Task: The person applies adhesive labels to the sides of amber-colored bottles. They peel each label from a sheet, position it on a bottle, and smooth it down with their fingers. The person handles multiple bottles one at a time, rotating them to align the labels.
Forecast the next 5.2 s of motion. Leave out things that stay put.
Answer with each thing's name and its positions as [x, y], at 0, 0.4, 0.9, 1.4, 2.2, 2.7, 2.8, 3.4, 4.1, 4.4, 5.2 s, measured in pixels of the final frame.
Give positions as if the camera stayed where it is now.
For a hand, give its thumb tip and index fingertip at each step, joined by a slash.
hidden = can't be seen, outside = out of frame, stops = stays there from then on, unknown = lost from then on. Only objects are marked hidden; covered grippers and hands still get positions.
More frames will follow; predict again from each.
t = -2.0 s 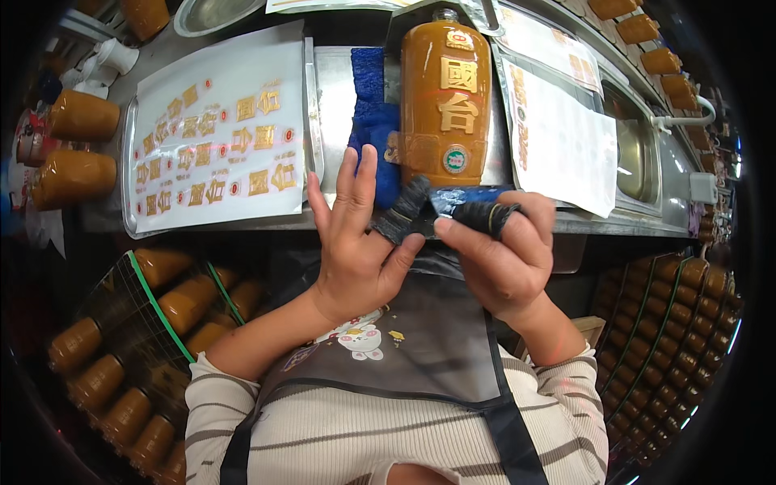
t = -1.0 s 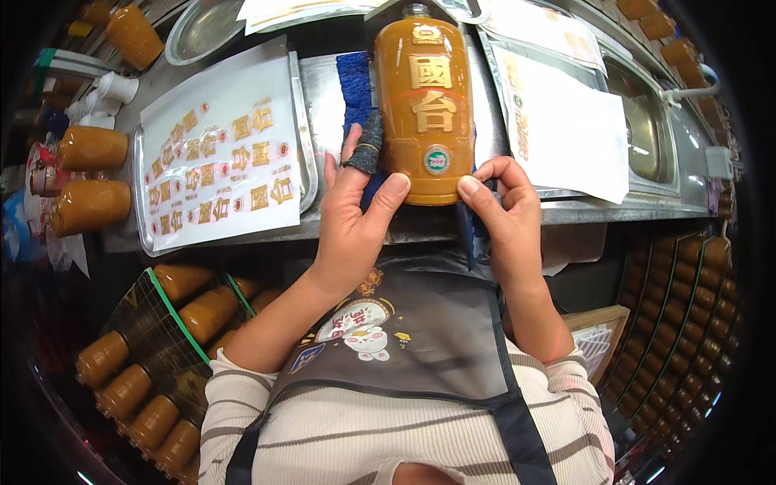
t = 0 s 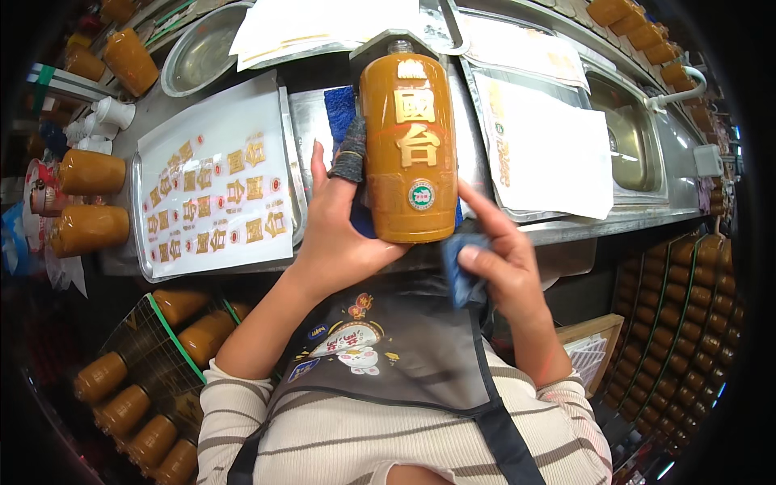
blue squeegee card: [462, 269] [467, 290] [475, 220] [408, 240] [424, 232] [494, 181] [486, 201] [463, 205] [464, 251] [467, 251] [472, 256]
left hand: [411, 237]/[385, 148] [425, 226]/[401, 146] [408, 189]/[382, 140] [394, 192]/[377, 143] [406, 189]/[393, 178] [406, 205]/[381, 145] [410, 205]/[390, 159] [423, 229]/[392, 151] [418, 233]/[370, 135] [415, 200]/[373, 135] [415, 200]/[373, 135]
right hand: [463, 252]/[459, 191] [468, 284]/[448, 259] [461, 219]/[479, 201] [407, 243]/[392, 216] [443, 255]/[416, 243] [491, 168]/[502, 156] [479, 193]/[490, 178] [463, 189]/[476, 178] [452, 186]/[453, 178] [442, 192]/[450, 175] [453, 206]/[458, 197]

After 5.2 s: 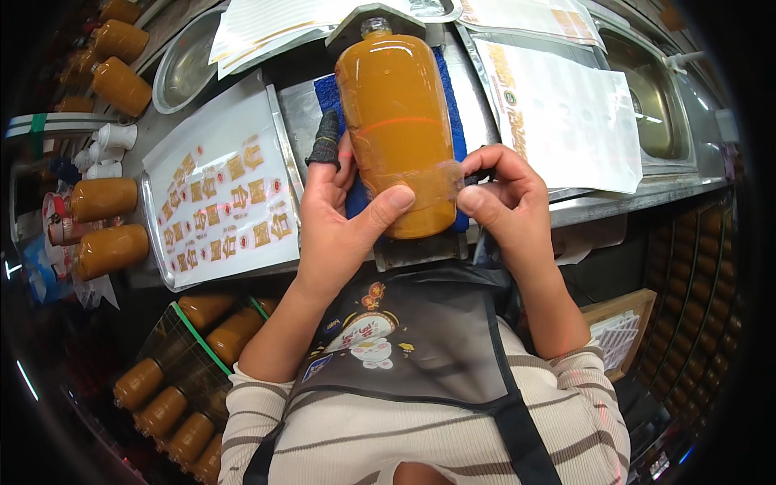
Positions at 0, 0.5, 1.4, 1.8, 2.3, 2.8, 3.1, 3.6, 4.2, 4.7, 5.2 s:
blue squeegee card: [483, 246] [495, 232] [481, 241] [480, 243] [465, 215] [490, 200] [484, 194] [487, 196] [464, 202] [460, 236] [488, 239]
left hand: [411, 191]/[361, 125] [413, 176]/[366, 124] [424, 201]/[369, 148] [433, 202]/[375, 142] [429, 227]/[350, 129] [416, 229]/[348, 136] [409, 230]/[348, 140] [413, 225]/[362, 140] [391, 224]/[403, 182] [417, 224]/[404, 158] [412, 235]/[360, 152]
right hand: [456, 192]/[463, 180] [466, 170]/[467, 174] [452, 169]/[459, 168] [453, 179]/[458, 169] [456, 210]/[472, 164] [489, 177]/[499, 161] [476, 174]/[483, 161] [482, 171]/[491, 157] [455, 208]/[454, 191] [456, 241]/[453, 232] [495, 207]/[501, 204]

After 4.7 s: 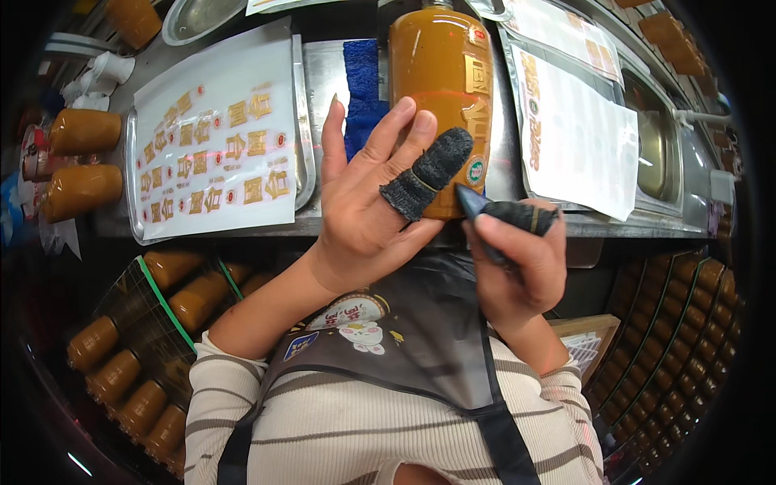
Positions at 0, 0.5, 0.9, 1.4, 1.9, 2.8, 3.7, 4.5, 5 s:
blue squeegee card: [481, 224] [502, 233] [478, 254] hidden hidden hidden [528, 243] [538, 70] outside
left hand: [431, 205]/[445, 134] [421, 217]/[394, 118] [420, 194]/[376, 99] [422, 190]/[385, 101] [428, 215]/[395, 112] [391, 211]/[426, 98] outside outside unknown
right hand: [471, 230]/[481, 218] [514, 204]/[519, 202] [468, 188]/[473, 185] [445, 220]/[463, 195] [446, 219]/[458, 187] [429, 229]/[411, 202] [535, 158]/[533, 138] [531, 0]/outside unknown

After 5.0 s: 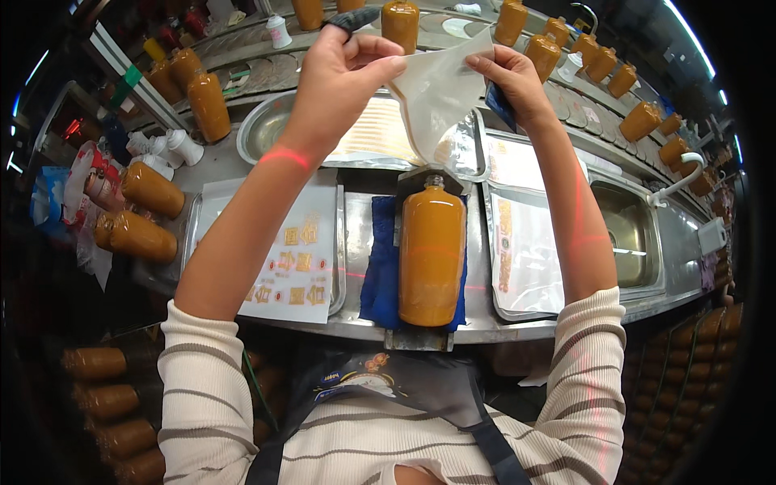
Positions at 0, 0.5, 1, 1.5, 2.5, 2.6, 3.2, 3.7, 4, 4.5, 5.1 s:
blue squeegee card: [500, 104] [583, 140] [614, 215] [642, 311] [525, 357] [522, 353] [465, 356] [472, 355] [460, 354] stops
white backing sheet: [439, 97] [515, 88] [564, 156] [618, 256] hidden hidden hidden hidden hidden hidden hidden
thin gold label strip: [405, 119] [475, 114] [531, 187] [562, 282] [506, 282] [495, 277] [426, 311] [427, 308] [430, 309] [433, 308] [440, 305]
left hand: [400, 59]/[389, 41] [447, 56]/[423, 49] [501, 128]/[481, 109] [527, 258]/[532, 220] [496, 281]/[501, 245] [485, 279]/[488, 244] [404, 308]/[390, 271] [397, 300]/[383, 269] [414, 306]/[392, 257] [417, 303]/[404, 259] [422, 337]/[406, 323]
right hand: [468, 61]/[462, 57] [564, 68]/[556, 67] [616, 149]/[603, 151] [656, 260]/[650, 256] [511, 304]/[500, 278] [499, 304]/[492, 286] [451, 315]/[456, 316] [458, 312]/[462, 318] [447, 307]/[461, 314] stops

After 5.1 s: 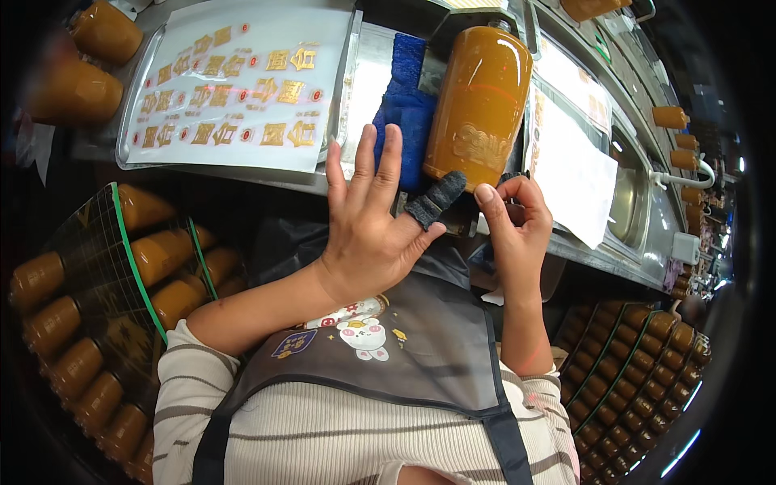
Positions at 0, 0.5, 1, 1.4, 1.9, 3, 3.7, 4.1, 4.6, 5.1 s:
thin gold label strip: [466, 187] [461, 184] [452, 181] [455, 185] [458, 187] [449, 186] [464, 186] [449, 185] [482, 192] [448, 187]
left hand: [435, 227]/[412, 203] [422, 220]/[400, 200] [439, 217]/[453, 191] [444, 188]/[461, 129] [406, 210]/[414, 185] [396, 205]/[410, 174] [437, 180]/[478, 134] [401, 209]/[404, 177] [458, 190]/[465, 168] [401, 210]/[403, 182]
right hand: [476, 190]/[493, 208] [482, 187]/[492, 201] [482, 189]/[485, 192] [476, 197]/[481, 198] [484, 199]/[487, 204] stops

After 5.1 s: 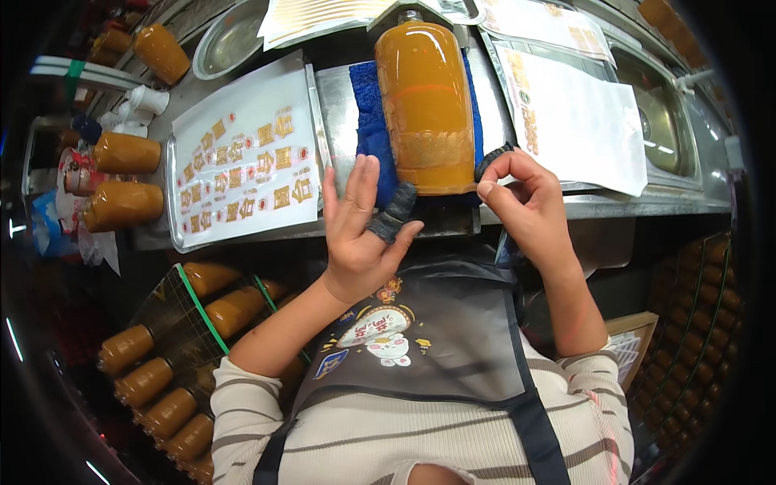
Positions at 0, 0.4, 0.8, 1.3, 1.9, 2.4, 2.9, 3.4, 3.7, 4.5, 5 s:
blue squeegee card: [506, 249] [505, 240] [502, 247] [506, 243] [504, 247] [505, 244] [501, 238] [466, 246] [473, 247] [462, 224] [466, 227]
thin gold label strip: [445, 190] [442, 191] [439, 191] [462, 186] [443, 192] [456, 187] [451, 186] [427, 192] [442, 189] [439, 191] [447, 188]
left hand: [413, 225]/[403, 200] [437, 205]/[463, 181] [418, 207]/[403, 163] [423, 210]/[436, 187] [424, 216]/[407, 169] [413, 218]/[419, 191] [435, 191]/[434, 145] [413, 223]/[401, 199] [421, 219]/[412, 203] [411, 219]/[397, 188] [409, 219]/[407, 193]
right hand: [482, 188]/[487, 190] [481, 182]/[483, 181] [477, 188]/[481, 191] [480, 184]/[483, 183] [476, 190]/[482, 190] [480, 184]/[485, 186] [477, 176]/[478, 180] [440, 185]/[481, 169] [450, 182]/[480, 169] [426, 197]/[476, 152] [440, 190]/[475, 152]

